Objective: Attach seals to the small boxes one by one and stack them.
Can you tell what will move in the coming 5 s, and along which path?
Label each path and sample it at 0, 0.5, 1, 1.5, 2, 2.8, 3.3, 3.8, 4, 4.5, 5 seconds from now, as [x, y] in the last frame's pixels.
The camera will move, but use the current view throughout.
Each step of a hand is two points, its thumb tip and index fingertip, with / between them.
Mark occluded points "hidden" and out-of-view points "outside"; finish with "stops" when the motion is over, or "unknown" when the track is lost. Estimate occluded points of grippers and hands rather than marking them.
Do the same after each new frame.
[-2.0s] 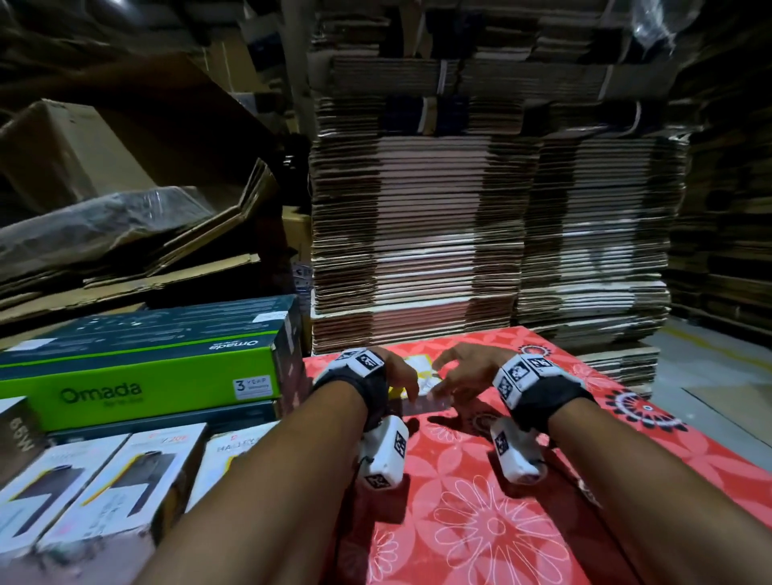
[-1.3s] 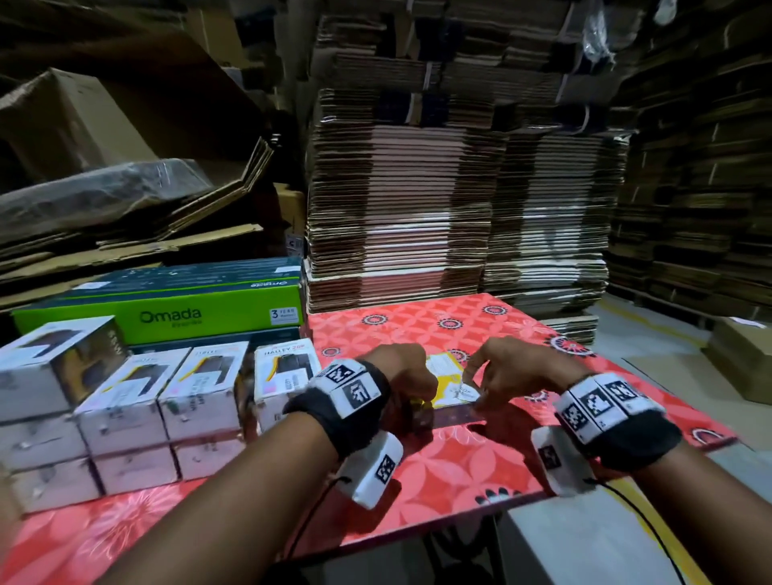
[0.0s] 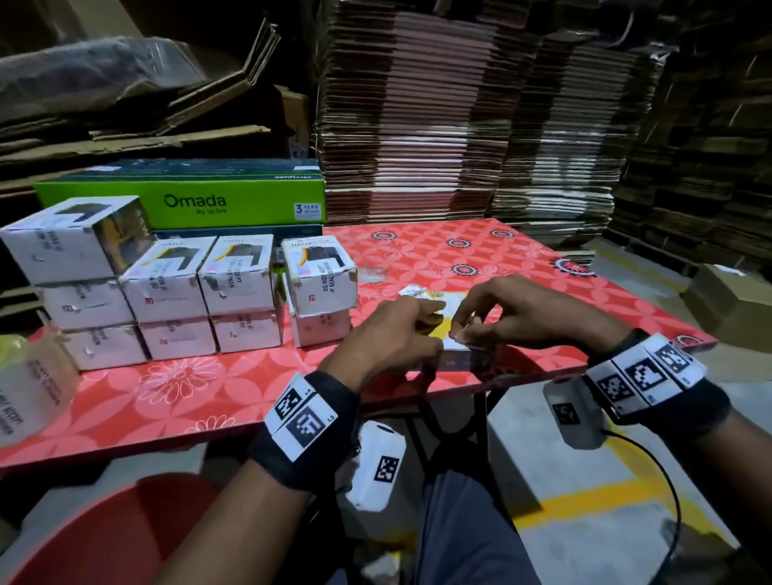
white printed seal sticker: [464, 334] [460, 337] [467, 333] [486, 303] [480, 305] [474, 282] [467, 291] [497, 303] [479, 318] [465, 324] [459, 339]
left hand: [439, 352]/[443, 303] [439, 349]/[446, 314] [437, 351]/[444, 313] [438, 348]/[443, 313] [459, 321]/[460, 300] [449, 286]/[454, 286] [444, 294]/[452, 289] [436, 358]/[445, 303] [434, 361]/[439, 308] [449, 357]/[457, 308] [452, 356]/[464, 323]
right hand: [462, 333]/[456, 332] [461, 332]/[463, 336] [465, 329]/[463, 331] [489, 297]/[477, 297] [487, 296]/[475, 302] [486, 288]/[478, 274] [481, 292]/[473, 265] [491, 315]/[489, 310] [481, 329]/[476, 321] [472, 336]/[465, 328] [470, 345]/[460, 338]

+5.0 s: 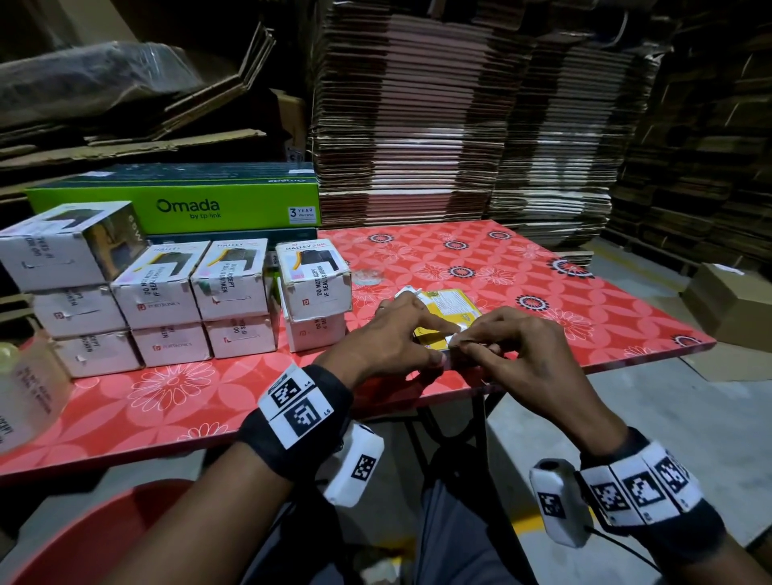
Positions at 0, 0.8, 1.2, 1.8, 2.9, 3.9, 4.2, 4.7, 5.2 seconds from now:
right hand: [465, 348]/[455, 341] [468, 373]/[458, 364] [456, 357]/[465, 321] [462, 370]/[463, 308] [462, 369]/[460, 317] [448, 364]/[458, 327] [468, 359]/[463, 319] [482, 358]/[465, 316] [487, 362]/[462, 310]

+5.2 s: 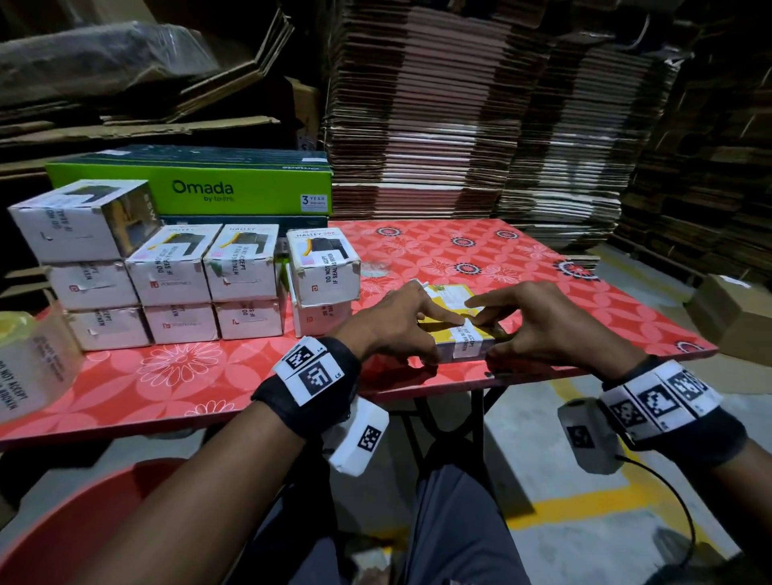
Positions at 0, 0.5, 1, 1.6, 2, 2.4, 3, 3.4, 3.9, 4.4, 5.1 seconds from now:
white printed seal sticker: [467, 340] [458, 338] [457, 342] [457, 341] [461, 335] [460, 337] [464, 335] [464, 340] [463, 333] [464, 336] [459, 325]
white printed seal sticker: [416, 283] [419, 284] [420, 287] [419, 286] [421, 286] [420, 287] [417, 284] [416, 282] [423, 285] [430, 287] [443, 278]
left hand: [439, 359]/[463, 320] [441, 359]/[443, 307] [438, 364]/[429, 324] [438, 359]/[448, 334] [440, 359]/[444, 312] [436, 360]/[438, 310] [464, 360]/[438, 321] [449, 355]/[462, 315] [469, 351]/[442, 305] [459, 354]/[444, 303] [466, 353]/[456, 303]
right hand: [490, 357]/[468, 304] [470, 323]/[459, 328] [462, 325]/[448, 332] [457, 365]/[435, 319] [457, 352]/[450, 317] [465, 311]/[452, 317] [477, 359]/[468, 318] [475, 353]/[461, 324] [470, 359]/[469, 317] [484, 350]/[465, 304] [492, 322]/[472, 307]

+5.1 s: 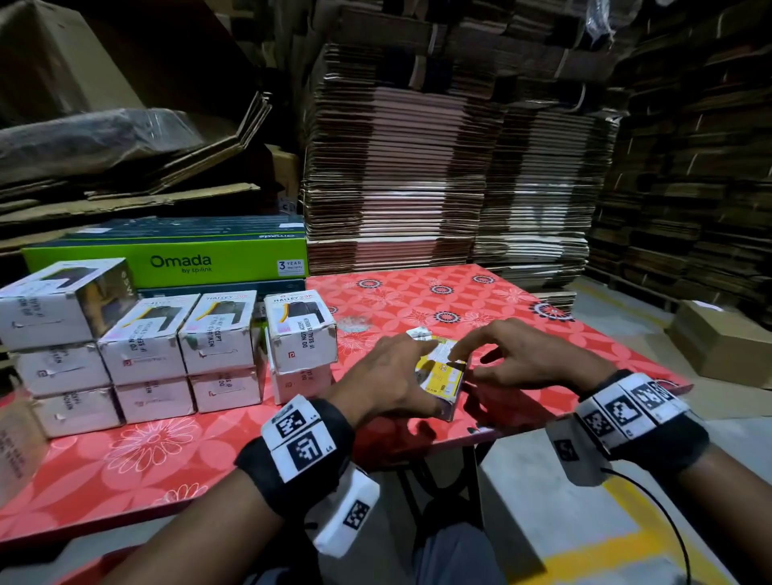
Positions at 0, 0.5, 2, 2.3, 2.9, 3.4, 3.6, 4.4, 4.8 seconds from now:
small yellow and white box: [439, 372] [443, 362] [444, 369] [431, 373] [427, 373] [430, 374] [429, 374] [424, 385] [424, 385]
white printed seal sticker: [438, 380] hidden hidden hidden [412, 344] [410, 344] [409, 345] hidden hidden
white printed seal sticker: [419, 334] [439, 335] [455, 378] [429, 385] [428, 384] [439, 369] [442, 363] [438, 331] [437, 329]
left hand: [446, 410]/[433, 357] [437, 398]/[438, 365] [448, 403]/[426, 376] [409, 392]/[422, 359] [401, 404]/[420, 364] [403, 412]/[420, 365] [403, 414]/[420, 365] [437, 333]/[431, 342] [425, 337]/[429, 336]
right hand: [470, 375]/[449, 361] [485, 381]/[464, 372] [479, 394]/[457, 366] [455, 391]/[448, 377] [444, 380]/[440, 382] [441, 355]/[442, 363] [447, 349]/[447, 359] [451, 324]/[442, 322] [439, 336]/[437, 313]

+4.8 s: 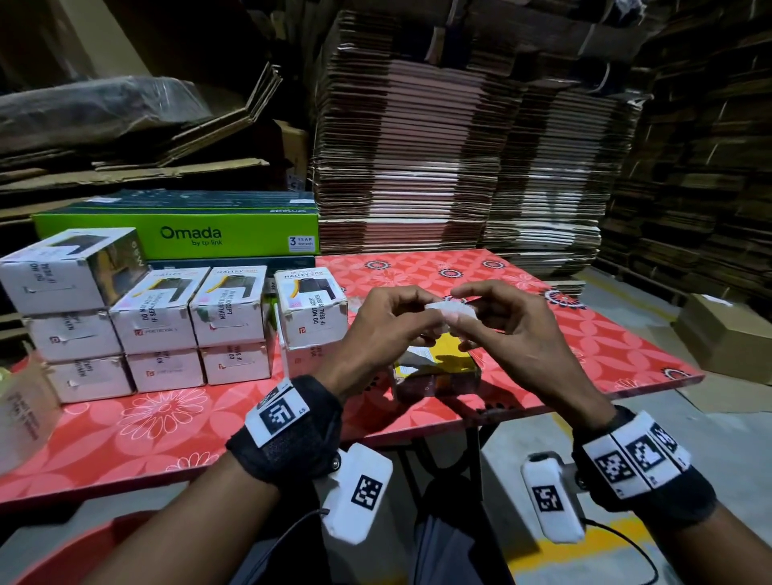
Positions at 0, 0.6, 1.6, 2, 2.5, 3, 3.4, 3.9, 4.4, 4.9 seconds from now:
white printed seal sticker: [451, 310] [457, 336] [466, 329] [464, 350] [436, 352] [431, 366] [437, 366] [446, 371] stops
left hand: [438, 317]/[442, 317] [436, 343]/[446, 340] [443, 351]/[437, 334] [415, 391]/[425, 348] [420, 390]/[430, 338] [424, 387]/[440, 352] [423, 390]/[444, 358] [423, 386]/[445, 353] stops
right hand: [453, 316]/[452, 293] [476, 335]/[461, 310] [465, 335]/[463, 328] [462, 362]/[463, 360] [453, 367]/[443, 361] [446, 369]/[438, 369] [448, 381]/[444, 381] [450, 409]/[444, 403] [451, 378]/[450, 375] [438, 396]/[454, 373]

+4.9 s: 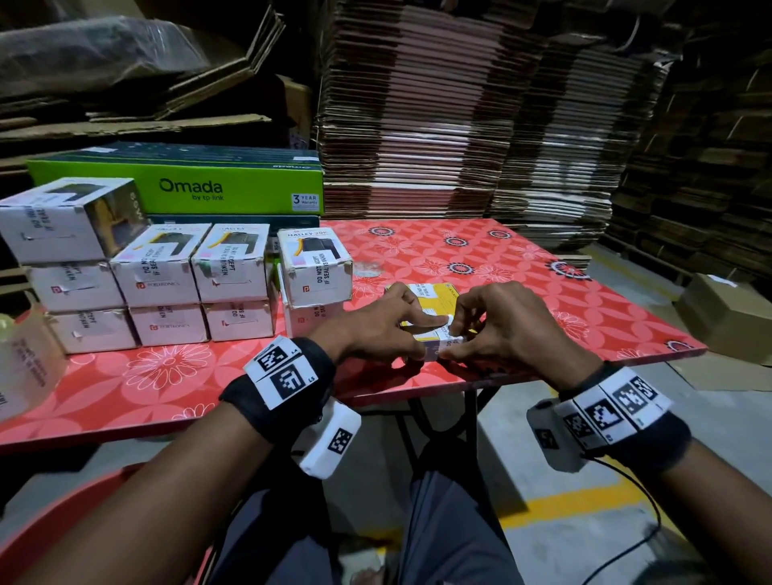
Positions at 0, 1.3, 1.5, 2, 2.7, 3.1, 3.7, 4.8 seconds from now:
white printed seal sticker: [448, 338] [448, 336] [448, 334] [443, 338] [435, 331] [433, 331] [429, 334] [443, 326]
left hand: [426, 349]/[447, 315] [423, 351]/[441, 318] [424, 350]/[442, 317] [424, 352]/[441, 321] [422, 352]/[428, 314] [417, 346]/[422, 294] [421, 349]/[422, 295] [412, 345]/[403, 328]
right hand: [440, 358]/[457, 336] [458, 354]/[456, 337] [458, 350]/[456, 333] [451, 351]/[452, 337] [446, 350]/[452, 332] [458, 319]/[442, 325] [454, 316]/[430, 322] [462, 345]/[452, 303]

